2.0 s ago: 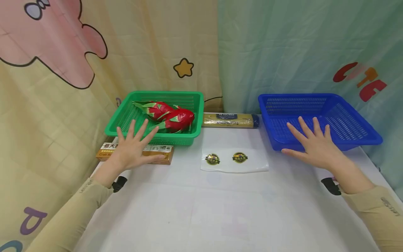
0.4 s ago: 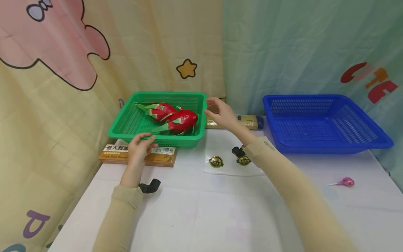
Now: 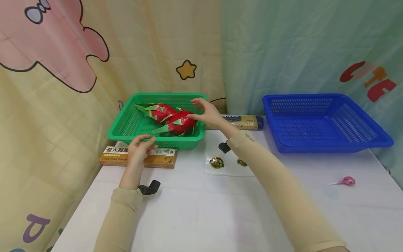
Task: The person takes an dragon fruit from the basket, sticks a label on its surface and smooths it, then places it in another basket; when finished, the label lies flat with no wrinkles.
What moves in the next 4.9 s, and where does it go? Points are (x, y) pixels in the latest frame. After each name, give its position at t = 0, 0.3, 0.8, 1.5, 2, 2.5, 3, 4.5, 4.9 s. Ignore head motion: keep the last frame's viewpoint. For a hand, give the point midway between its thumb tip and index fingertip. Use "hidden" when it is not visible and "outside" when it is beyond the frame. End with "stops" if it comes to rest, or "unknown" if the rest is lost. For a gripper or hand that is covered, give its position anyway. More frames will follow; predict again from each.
red dragon fruit: (181, 123) (181, 123) (181, 123) (180, 122) (178, 124) (176, 115) (194, 111) (232, 186) (232, 187)
left hand: (151, 136) (151, 136) (151, 136) (150, 137) (150, 137) (151, 137) (151, 137) (226, 188) (218, 182)
right hand: (188, 108) (183, 108) (177, 113) (177, 115) (178, 119) (178, 113) (198, 109) (238, 185) (247, 176)

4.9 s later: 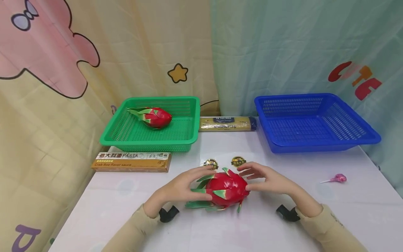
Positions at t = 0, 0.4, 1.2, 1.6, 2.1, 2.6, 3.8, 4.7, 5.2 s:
round gold and black label: (239, 161) (239, 161) (237, 160) (238, 146) (230, 151) (230, 176) (235, 189) stops
left hand: (212, 184) (206, 164) unknown
right hand: (241, 177) (242, 159) (242, 163) (244, 151) (238, 160) (236, 180) (239, 186) (235, 184) (229, 179)

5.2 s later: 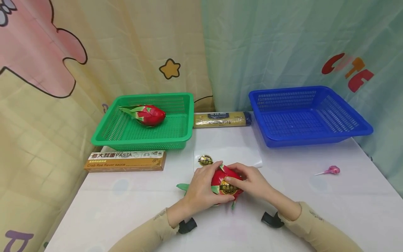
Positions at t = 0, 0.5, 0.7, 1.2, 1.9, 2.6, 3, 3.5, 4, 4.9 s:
left hand: (228, 180) (224, 171) (222, 169) (221, 170) (221, 171) (220, 174) (220, 175) (219, 175) (221, 176) (230, 178)
right hand: (224, 175) (226, 174) (226, 173) (225, 173) (224, 176) (226, 177) (225, 178) (225, 178) (226, 178) (233, 176)

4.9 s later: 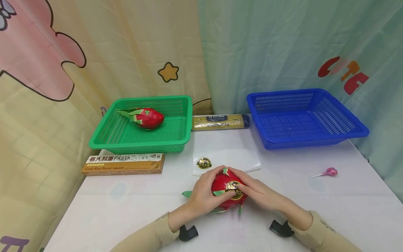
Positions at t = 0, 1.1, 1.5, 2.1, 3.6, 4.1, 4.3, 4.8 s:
red dragon fruit: (227, 190) (227, 190) (228, 190) (250, 188) (289, 122) (285, 125) (283, 125) (287, 126)
round gold and black label: (234, 190) (233, 191) (233, 192) (260, 187) (295, 121) (293, 128) stops
left hand: (229, 180) (224, 176) (224, 177) (231, 160) (266, 135) (266, 135) (259, 138) (199, 114)
right hand: (232, 178) (230, 177) (229, 187) (257, 182) (296, 117) (293, 121) (287, 118) (218, 127)

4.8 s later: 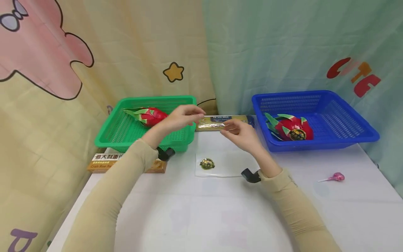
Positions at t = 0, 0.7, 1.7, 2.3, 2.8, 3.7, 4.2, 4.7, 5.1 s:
red dragon fruit: (150, 117) (150, 117) (150, 117) (154, 118) (154, 118) (156, 117) (175, 104) (218, 138) (233, 168)
left hand: (203, 115) (143, 85) (148, 102) (149, 106) (150, 109) (149, 106) (163, 91) (207, 120) (224, 153)
right hand: (222, 128) (188, 135) (188, 136) (188, 136) (188, 137) (188, 136) (198, 127) (229, 137) (241, 169)

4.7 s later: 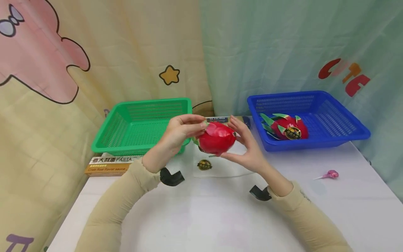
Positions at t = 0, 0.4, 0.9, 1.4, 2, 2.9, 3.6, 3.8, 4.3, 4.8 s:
red dragon fruit: (215, 138) (230, 168) (228, 186) (225, 194) stops
left hand: (204, 121) (221, 153) (218, 188) (217, 191) (214, 190) (193, 162) (193, 166) stops
right hand: (225, 137) (237, 168) (237, 181) (233, 192) (233, 190) (219, 153) (206, 159) (205, 161) (204, 164) (204, 165)

